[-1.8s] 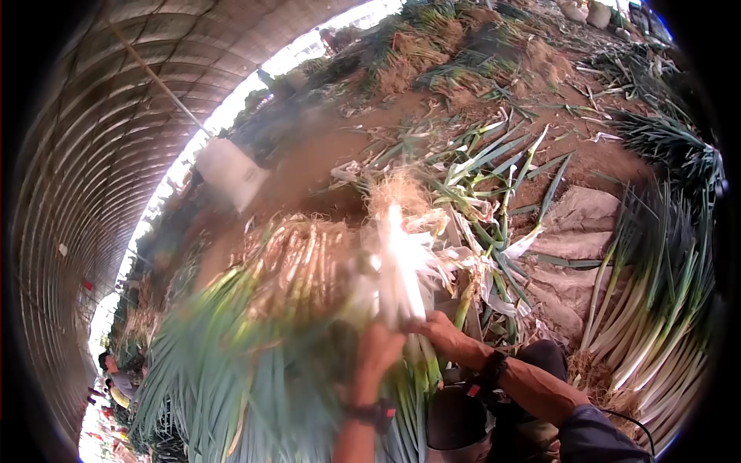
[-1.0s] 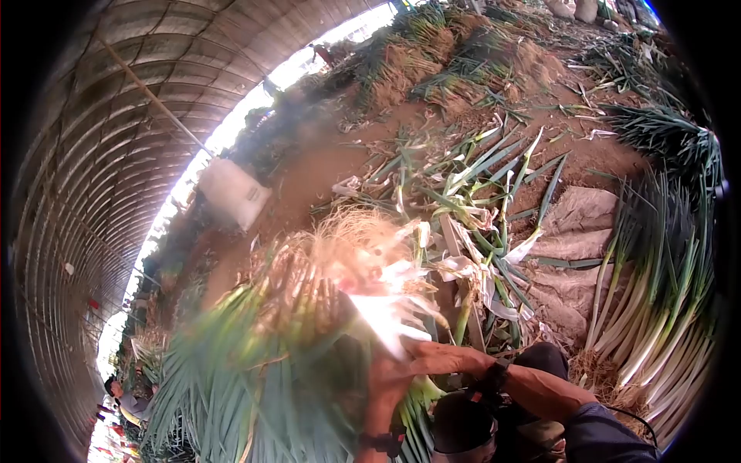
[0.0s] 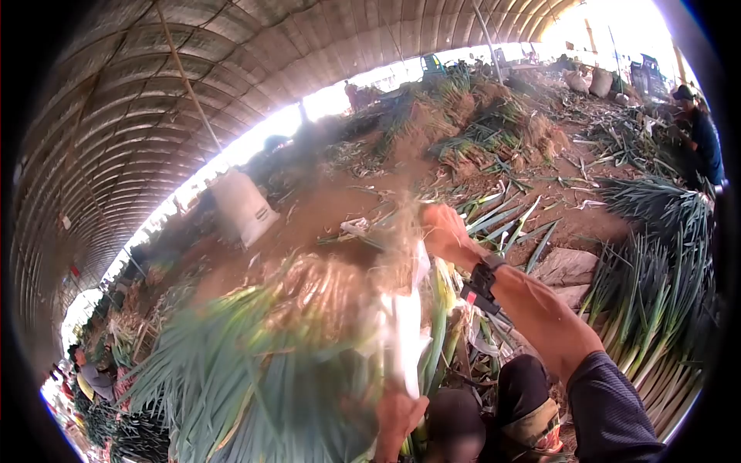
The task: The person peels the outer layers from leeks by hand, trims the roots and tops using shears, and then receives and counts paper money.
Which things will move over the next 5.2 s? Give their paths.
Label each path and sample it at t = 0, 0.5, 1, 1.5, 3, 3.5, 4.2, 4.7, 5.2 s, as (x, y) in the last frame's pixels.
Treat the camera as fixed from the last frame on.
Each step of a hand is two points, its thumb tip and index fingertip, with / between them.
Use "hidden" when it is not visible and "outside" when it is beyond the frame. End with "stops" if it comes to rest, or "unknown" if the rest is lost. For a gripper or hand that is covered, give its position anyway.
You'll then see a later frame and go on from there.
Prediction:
bunch of four leeks: (406, 376) (391, 404) (402, 406) (376, 413) (399, 426) (359, 437) (355, 437) (320, 450) (303, 448)
handful of peeled leek skins: (431, 260) (485, 259) (428, 320) (441, 315) (437, 295) (451, 297) (398, 325) (409, 348) (362, 210)
left hand: (421, 399)/(399, 385) (411, 419)/(399, 424) (423, 427)/(408, 434) (401, 428)/(368, 411) (399, 446)/(414, 437) (385, 449)/(361, 430) (379, 445)/(369, 432) (345, 454)/(328, 438) (319, 445)/(308, 432)
right hand: (430, 229)/(426, 230) (500, 239)/(498, 240) (415, 320)/(414, 320) (429, 315)/(422, 306) (427, 288)/(429, 289) (450, 286)/(447, 282) (391, 320)/(387, 313) (416, 332)/(401, 332) (381, 252)/(357, 235)

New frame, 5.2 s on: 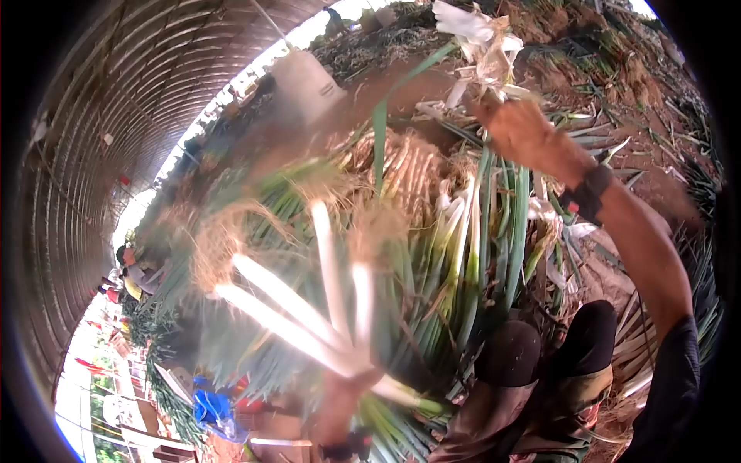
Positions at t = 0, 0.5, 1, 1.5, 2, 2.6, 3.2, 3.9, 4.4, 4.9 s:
bunch of four leeks: (352, 366) (302, 329) (301, 317) (264, 336) (244, 328) (522, 277) (668, 210) hidden (696, 354) (684, 346)
handful of peeled leek skins: (486, 64) (560, 230) (560, 230) (560, 230) hidden hidden hidden hidden hidden hidden
left hand: (373, 364)/(362, 345) (326, 321)/(309, 298) (328, 304)/(302, 281) (270, 327)/(265, 304) (255, 318)/(258, 295) (486, 345)/(495, 304) (377, 291)/(374, 264) (436, 282)/(420, 264) (445, 303)/(430, 285) (417, 297)/(413, 285)
right hand: (496, 125)/(468, 99) (420, 389)/(415, 355) (448, 382)/(419, 372) (495, 358)/(497, 351) (514, 284)/(477, 266) (517, 290)/(484, 276) (680, 197)/(677, 176) (679, 381)/(683, 389) (676, 354)/(677, 353) (656, 381)/(666, 362)

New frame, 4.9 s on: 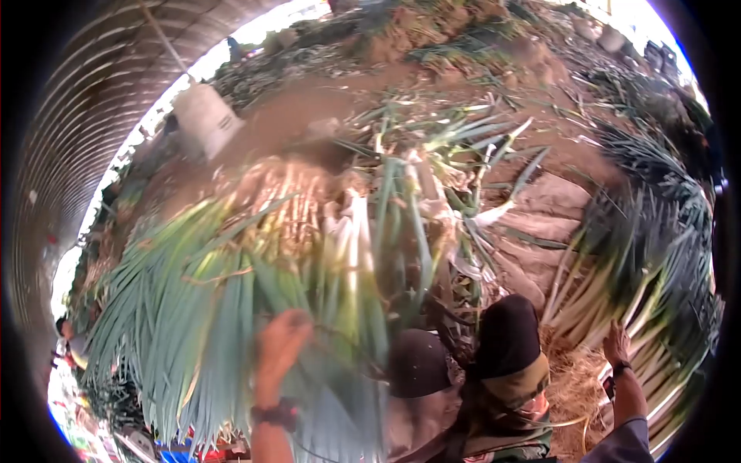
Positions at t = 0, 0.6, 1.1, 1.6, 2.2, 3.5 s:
small bunch of leeks: (353, 278) (353, 278) (351, 263) (355, 263) (342, 285) hidden
left hand: (307, 328)/(302, 316) (357, 294)/(355, 281) (363, 268)/(362, 258) (378, 268)/(366, 270) (348, 308)/(345, 299) unknown
right hand: (610, 340)/(615, 320) (571, 308)/(576, 298) (473, 316)/(467, 299) (474, 312)/(476, 301) (441, 316)/(443, 243) unknown

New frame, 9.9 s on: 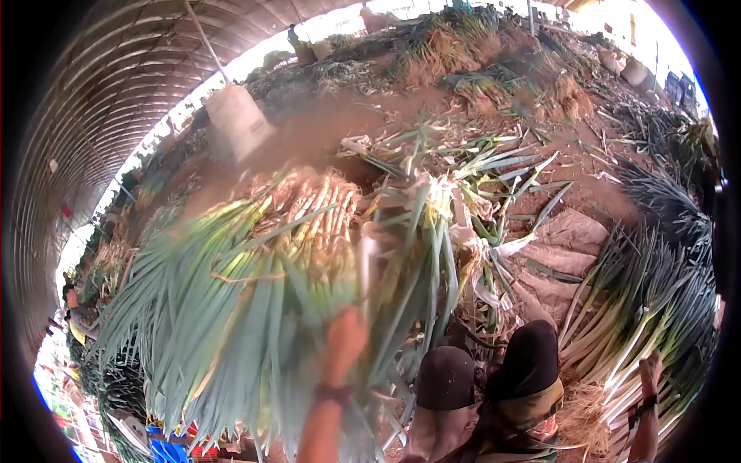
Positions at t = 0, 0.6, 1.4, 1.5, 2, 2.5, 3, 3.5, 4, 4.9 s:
small bunch of leeks: (634, 341) (631, 324) (631, 324) (631, 324) hidden hidden hidden hidden hidden hidden
single leek: (366, 289) (366, 289) (366, 289) (366, 289) (366, 289) (369, 301) (378, 313) (365, 301) (395, 359) (363, 398)
dark metal shears: (477, 337) (477, 337) (474, 316) (476, 315) (444, 265) (462, 211) (463, 296) (439, 289) (449, 304) (465, 331)
peeled leek skins with green leaves: (428, 226) (428, 226) (429, 223) (426, 216) (435, 211) (442, 164) (440, 188) (440, 188) hidden hidden
left hand: (366, 321)/(357, 312) (435, 330)/(406, 297) (405, 307)/(397, 304) (401, 293)/(392, 292) (424, 276)/(417, 262) (378, 312)/(364, 306) (391, 322)/(378, 327) (373, 318)/(369, 306) (405, 380)/(404, 360) (377, 426)/(372, 405)
right hand: (645, 361)/(651, 355) (495, 342)/(494, 310) (489, 337)/(491, 335) (489, 337)/(492, 337) (454, 259)/(445, 256) (466, 212)/(475, 219) (479, 313)/(481, 310) (447, 319)/(449, 289) (436, 258)/(425, 233) (467, 139)/(459, 145)

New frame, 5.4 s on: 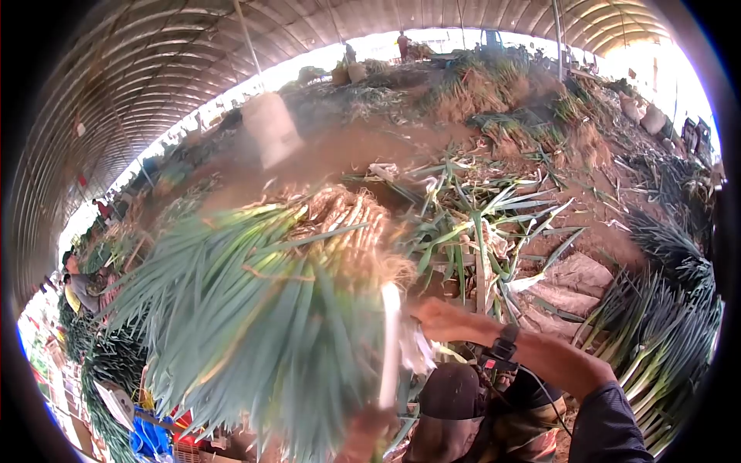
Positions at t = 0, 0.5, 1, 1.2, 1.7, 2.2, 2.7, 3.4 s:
single leek: (387, 399) (377, 401) (405, 385) (441, 380) (570, 301) (690, 295) (642, 352) (642, 352)
strip of peeled leek skin: (415, 345) (486, 109) hidden hidden hidden hidden hidden hidden
left hand: (390, 409)/(389, 410) (386, 414)/(384, 416) (411, 401)/(401, 399) (443, 408)/(430, 390) (366, 412)/(357, 397) (375, 397)/(370, 383) (381, 394)/(377, 385) (402, 411)/(403, 404)
right hand: (414, 314)/(398, 300) (459, 94)/(461, 82) (451, 341)/(425, 327) (449, 393)/(417, 366) (624, 262)/(623, 255) (675, 349)/(675, 360) (629, 378)/(633, 375) (477, 375)/(472, 358)

